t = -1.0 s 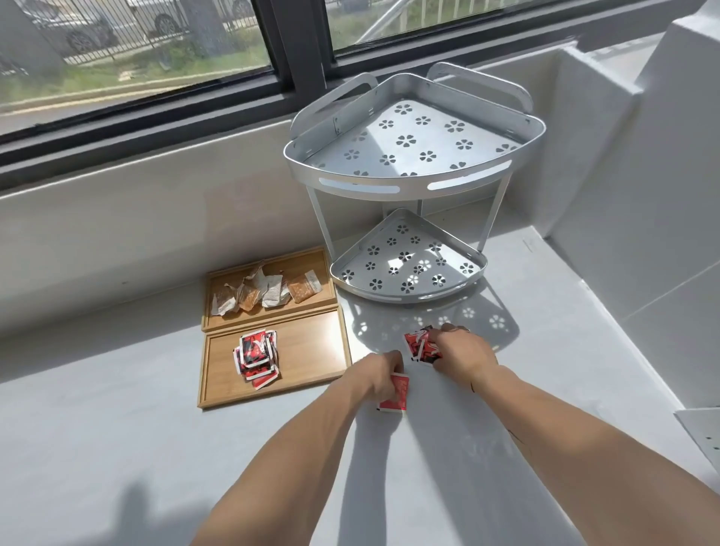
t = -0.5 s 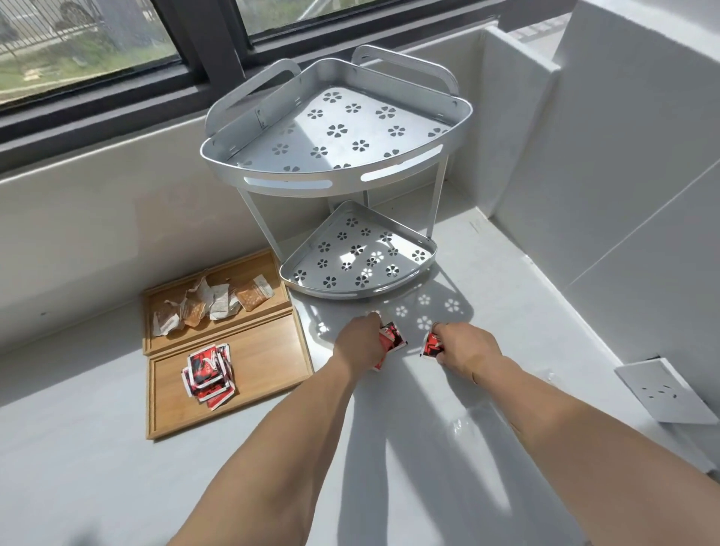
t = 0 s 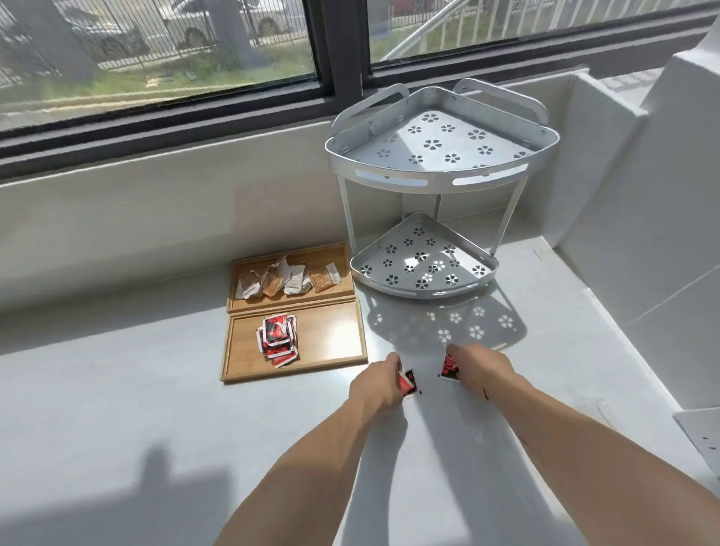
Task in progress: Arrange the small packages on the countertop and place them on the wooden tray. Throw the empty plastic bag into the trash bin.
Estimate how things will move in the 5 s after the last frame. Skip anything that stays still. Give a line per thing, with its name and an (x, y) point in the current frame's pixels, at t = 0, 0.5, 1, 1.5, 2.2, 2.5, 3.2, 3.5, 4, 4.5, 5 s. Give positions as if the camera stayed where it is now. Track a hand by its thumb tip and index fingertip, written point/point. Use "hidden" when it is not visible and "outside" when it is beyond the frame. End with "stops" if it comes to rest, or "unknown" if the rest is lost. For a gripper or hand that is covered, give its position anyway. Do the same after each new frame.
bunch of red sachets: (406, 383) (286, 430) (241, 368) (258, 355) (250, 355) (241, 355) stops
bunch of red and black sachets: (450, 367) (374, 387) (329, 353) (321, 338) stops
clear plastic zip bag: hidden hidden hidden hidden hidden (545, 489) (545, 489) (545, 489) (545, 489) (545, 489) (545, 514)
clear plastic bag: hidden hidden hidden hidden hidden (593, 455) (593, 455) (593, 455) (593, 455) (593, 455) (616, 470)
left hand: (391, 393)/(390, 375) (267, 436)/(283, 421) (226, 364)/(239, 353) (243, 353)/(252, 336) (239, 369)/(241, 338) (252, 395)/(264, 370) (401, 475)/(406, 456) (491, 501)/(491, 474) (505, 466)/(501, 435) (512, 437)/(507, 399) (512, 427)/(508, 426)
right hand: (465, 370)/(455, 366) (382, 384)/(373, 381) (331, 347)/(325, 343) (328, 332)/(323, 329) (322, 366)/(326, 354) (334, 396)/(340, 376) (520, 528)/(517, 490) outside/(641, 544) outside/(686, 518) (633, 511)/(664, 481) (691, 532)/(676, 509)

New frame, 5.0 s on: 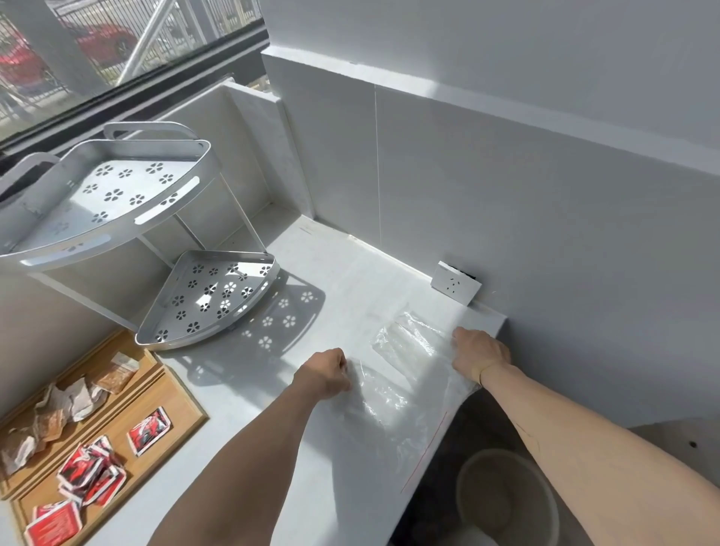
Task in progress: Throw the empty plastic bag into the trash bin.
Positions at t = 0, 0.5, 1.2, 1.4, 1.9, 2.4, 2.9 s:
clear plastic zip bag: (388, 417) (467, 455) (525, 505) (550, 519) (537, 492) (499, 494) (486, 496)
clear plastic bag: (419, 348) (522, 418) outside outside (577, 545) (525, 520) (508, 513)
left hand: (346, 373)/(343, 375) (409, 386)/(410, 385) (527, 482)/(521, 471) (537, 496)/(530, 493) (513, 492)/(512, 490) (491, 498)/(488, 492) (488, 504)/(480, 488)
right hand: (467, 352)/(459, 344) (572, 429)/(556, 424) outside outside outside (541, 530)/(539, 525) (521, 516)/(526, 508)

